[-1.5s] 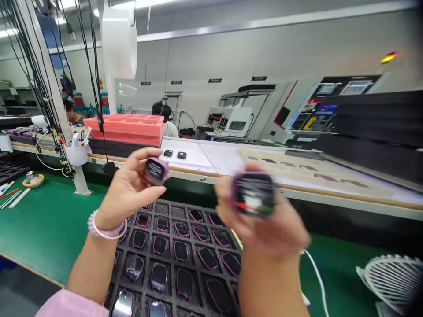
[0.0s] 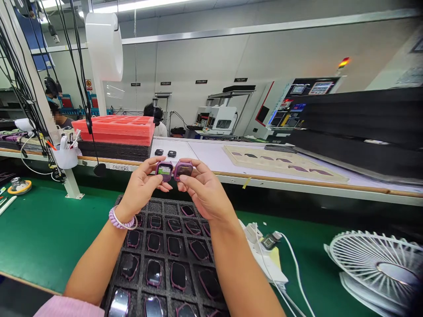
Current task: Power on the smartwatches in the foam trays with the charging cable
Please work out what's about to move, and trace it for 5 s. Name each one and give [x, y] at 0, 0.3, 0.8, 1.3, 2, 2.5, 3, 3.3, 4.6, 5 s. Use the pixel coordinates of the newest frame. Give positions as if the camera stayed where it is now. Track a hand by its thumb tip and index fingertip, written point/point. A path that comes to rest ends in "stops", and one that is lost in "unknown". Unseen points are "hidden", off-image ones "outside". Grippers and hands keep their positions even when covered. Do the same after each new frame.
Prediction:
purple smartwatch: [165, 171] [162, 170] [159, 166] [153, 162] [150, 162] [157, 164] [156, 168] [158, 169] hidden [156, 178]
purple smartwatch: [184, 171] [182, 171] [188, 167] [192, 164] [193, 166] [191, 168] [188, 170] [187, 172] [226, 164] [171, 178]
left hand: [165, 175]/[166, 158] [163, 171]/[163, 157] [157, 170]/[158, 152] [155, 171]/[153, 149] [160, 169]/[151, 149] [165, 174]/[157, 152] [165, 172]/[158, 157] [163, 171]/[159, 158] unknown
right hand: [179, 176]/[180, 162] [185, 167]/[180, 161] [196, 160]/[190, 153] [202, 159]/[196, 153] [189, 171]/[192, 154] [191, 167]/[188, 156] [187, 173]/[186, 158] [186, 171]/[185, 160] [242, 165]/[227, 158] [172, 182]/[172, 171]

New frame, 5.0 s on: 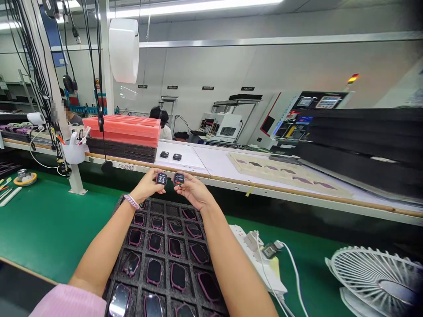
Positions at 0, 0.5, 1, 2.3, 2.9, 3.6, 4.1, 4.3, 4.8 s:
purple smartwatch: [161, 179] [159, 205] hidden hidden [160, 204] stops
purple smartwatch: [179, 179] [173, 205] stops
purple smartwatch: [189, 213] [189, 213] [189, 213] [158, 213] [158, 215] stops
left hand: [163, 188]/[163, 174] [161, 214]/[160, 203] [185, 210]/[181, 208] [162, 220]/[163, 209] [163, 222]/[163, 212] stops
right hand: [178, 184]/[177, 173] [172, 212]/[167, 202] [200, 211]/[203, 212] [173, 224]/[168, 211] [176, 226]/[167, 213] stops

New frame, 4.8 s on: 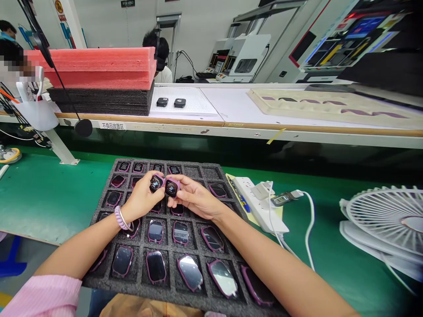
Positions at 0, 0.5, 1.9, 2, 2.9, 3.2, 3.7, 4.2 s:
purple smartwatch: [155, 183] [155, 183] [161, 182] stops
purple smartwatch: [171, 188] [171, 187] [178, 183] stops
right hand: [177, 193]/[166, 179] [176, 193]/[166, 179] [177, 184]/[173, 174] [177, 183]/[173, 174] [175, 190]/[173, 174] [177, 185]/[175, 174] stops

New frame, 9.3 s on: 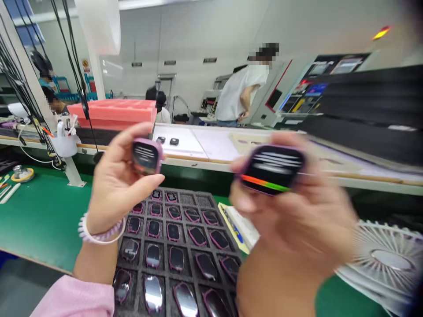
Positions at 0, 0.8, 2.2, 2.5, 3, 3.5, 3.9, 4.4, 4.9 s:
purple smartwatch: [147, 156] [175, 158] [171, 155] [170, 153] [165, 148] stops
purple smartwatch: hidden [199, 160] [200, 158] [201, 154] [206, 152] stops
left hand: [170, 180]/[152, 133] [178, 164]/[177, 136] [169, 155]/[173, 137] [173, 159]/[170, 134] [170, 159]/[166, 132] [170, 159]/[166, 132] [170, 159]/[165, 133] [172, 159]/[167, 135] [175, 160]/[170, 136]

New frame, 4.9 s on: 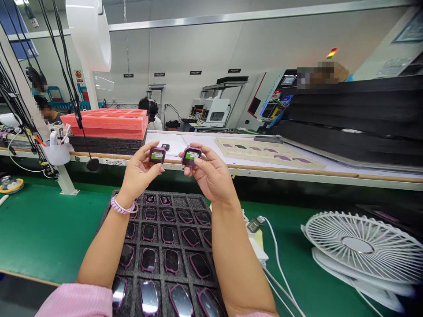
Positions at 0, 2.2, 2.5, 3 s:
purple smartwatch: [157, 155] hidden [165, 161] [183, 183]
purple smartwatch: [192, 157] hidden [196, 156] [207, 182]

